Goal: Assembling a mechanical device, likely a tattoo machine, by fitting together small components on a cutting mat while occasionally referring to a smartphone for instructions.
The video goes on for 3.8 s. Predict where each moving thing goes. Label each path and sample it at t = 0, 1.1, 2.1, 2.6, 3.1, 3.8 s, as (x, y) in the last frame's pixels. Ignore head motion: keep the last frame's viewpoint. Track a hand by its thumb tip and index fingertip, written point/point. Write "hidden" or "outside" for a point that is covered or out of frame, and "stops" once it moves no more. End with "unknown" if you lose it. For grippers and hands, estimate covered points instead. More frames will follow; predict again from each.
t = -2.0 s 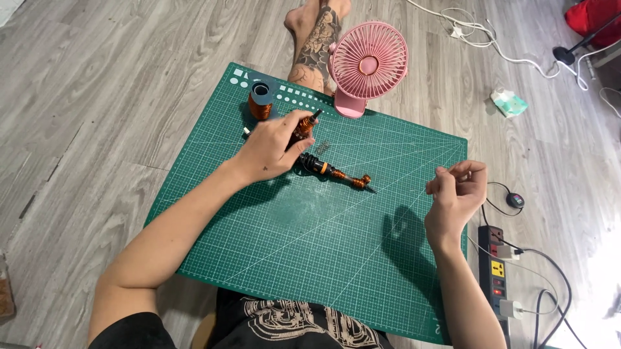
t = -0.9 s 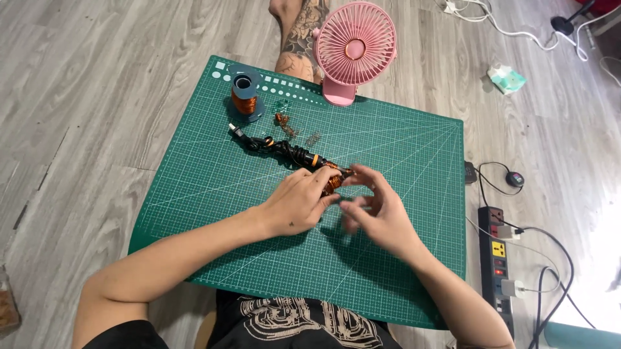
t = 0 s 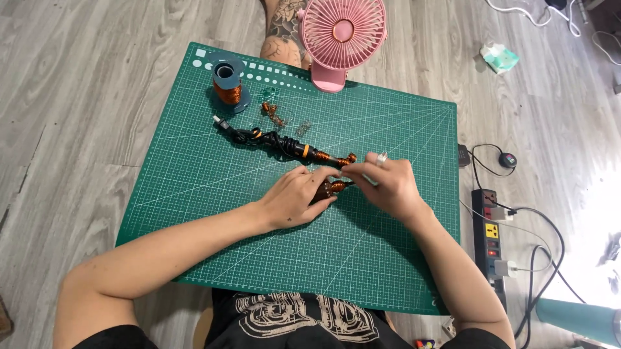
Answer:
right hand: (350, 169)/(347, 171) (348, 176)/(350, 176) (347, 179)/(346, 182) (344, 182)/(345, 181) (347, 180)/(348, 184) (346, 188)/(345, 186)

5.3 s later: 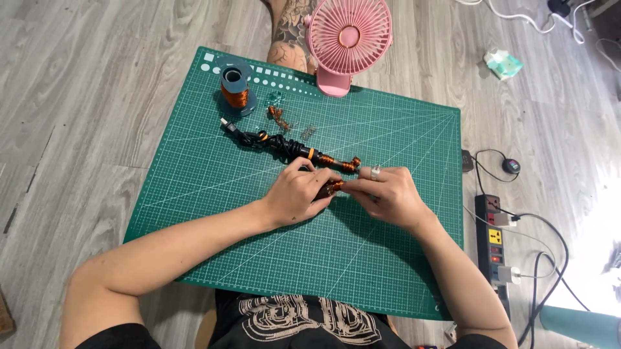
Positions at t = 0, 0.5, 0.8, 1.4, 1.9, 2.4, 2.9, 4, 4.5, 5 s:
brown-handled screwdriver wrapped in copper wire: (321, 192) (325, 197) (321, 184) (326, 190) (328, 203) (321, 182) (322, 183) (307, 147) (303, 139) (307, 144)
left hand: (334, 191)/(336, 179) (334, 199)/(340, 186) (333, 188)/(339, 171) (336, 190)/(340, 176) (339, 206)/(339, 193) (338, 187)/(346, 169) (334, 188)/(345, 162) (317, 152)/(302, 131) (314, 145)/(297, 123) (316, 148)/(299, 124)
right hand: (350, 185)/(347, 188) (349, 179)/(349, 175) (346, 182)/(343, 177) (351, 185)/(348, 186) (350, 192)/(349, 189) (350, 176)/(347, 174) (349, 177)/(347, 172) (328, 201)/(326, 183) (358, 210)/(343, 197) (366, 188)/(376, 190)

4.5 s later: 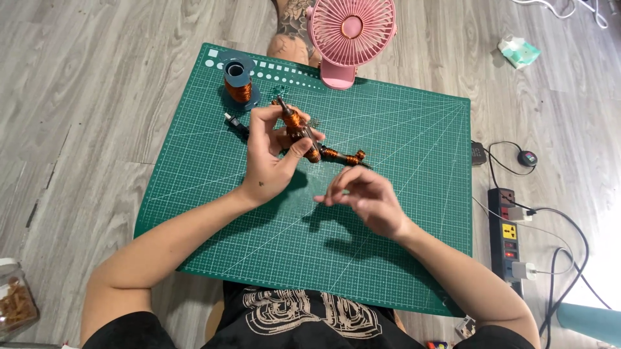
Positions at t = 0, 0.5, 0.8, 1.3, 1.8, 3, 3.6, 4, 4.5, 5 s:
brown-handled screwdriver wrapped in copper wire: (300, 132) (304, 136) (298, 132) (295, 127) (286, 116) (309, 147) (296, 131) (264, 103) (254, 116) (255, 115)
left hand: (312, 138)/(294, 115) (313, 141)/(296, 117) (310, 137)/(292, 114) (301, 130)/(285, 106) (297, 118)/(277, 96) (310, 148)/(300, 120) (292, 122)/(279, 105) (272, 99)/(250, 82) (266, 130)/(227, 101) (255, 122)/(227, 89)
right hand: (358, 202)/(343, 189) (366, 180)/(377, 181) (355, 210)/(359, 192) (335, 211)/(339, 198) (381, 173)/(396, 180) (334, 202)/(329, 163) (336, 191)/(322, 192) (361, 178)/(347, 179) (339, 200)/(333, 197) (352, 178)/(340, 173)

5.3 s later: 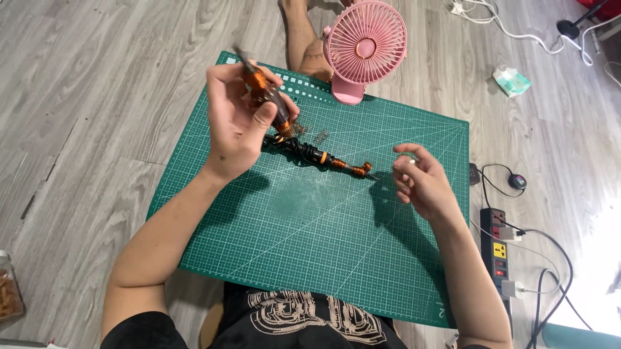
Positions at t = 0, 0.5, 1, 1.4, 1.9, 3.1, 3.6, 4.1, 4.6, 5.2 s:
brown-handled screwdriver wrapped in copper wire: (269, 97) (299, 122) (330, 168) (332, 172) (340, 196) (336, 194) (337, 197) (337, 201) (332, 185) (332, 187)
left hand: (278, 105)/(252, 71) (311, 126)/(315, 97) (342, 169)/(346, 151) (345, 173)/(349, 156) (351, 196)/(364, 183) (351, 199)/(356, 182) (349, 197)/(357, 182) (346, 206)/(355, 187) (348, 190)/(352, 173) (347, 192)/(352, 178)
right hand: (396, 162)/(393, 153) (398, 174)/(386, 172) (372, 179)/(360, 168) (368, 184)/(353, 179) (364, 183)/(359, 175) (365, 190)/(360, 190) (363, 182)/(363, 180) (369, 179)/(367, 179) (362, 194)/(358, 192) (363, 190)/(363, 189)

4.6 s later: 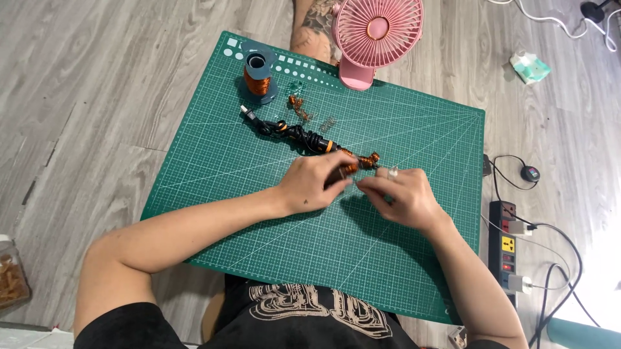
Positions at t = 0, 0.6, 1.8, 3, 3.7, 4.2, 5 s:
brown-handled screwdriver wrapped in copper wire: (335, 175) (334, 177) (338, 189) (336, 181) (336, 179) (335, 171) (336, 170)
left hand: (351, 180)/(355, 163) (349, 183)/(355, 167) (349, 186)/(358, 176) (340, 182)/(355, 166) (349, 182)/(358, 167) (341, 177)/(357, 158) (343, 180)/(358, 157)
right hand: (366, 184)/(361, 182) (366, 181)/(366, 179) (366, 182)/(362, 183) (363, 177)/(363, 179) (364, 172)/(364, 170) (358, 174)/(358, 174) (355, 175)/(353, 161)

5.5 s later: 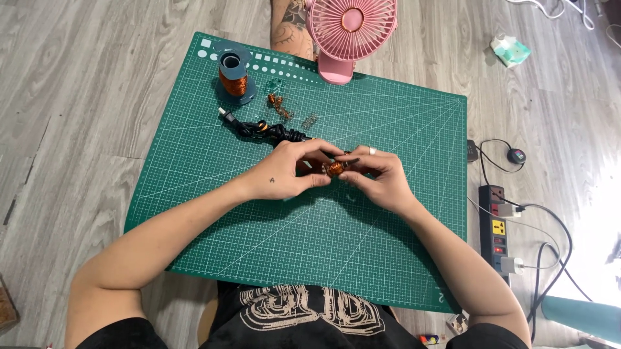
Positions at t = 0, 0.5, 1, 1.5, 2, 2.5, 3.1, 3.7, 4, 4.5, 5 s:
brown-handled screwdriver wrapped in copper wire: (324, 168) (323, 159) (308, 147) (300, 134) (288, 120) (279, 113) (270, 110) (261, 98) (247, 89) (290, 129) (319, 185)
left hand: (330, 179)/(341, 154) (331, 166)/(341, 147) (326, 155)/(325, 136) (310, 130)/(300, 113) (300, 116)/(286, 98) (286, 104)/(274, 92) (267, 95)/(258, 84) (278, 95)/(253, 75) (235, 72)/(234, 62) (301, 131)/(292, 102) (334, 194)/(333, 174)
right hand: (340, 175)/(338, 163) (350, 163)/(344, 158) (345, 175)/(339, 172) (319, 211)/(308, 181) (380, 192)/(373, 189) (363, 183)/(367, 186) (355, 217)/(341, 199) (413, 174)/(418, 176) (342, 197)/(348, 190) (447, 151)/(452, 161) (470, 239)/(471, 222)

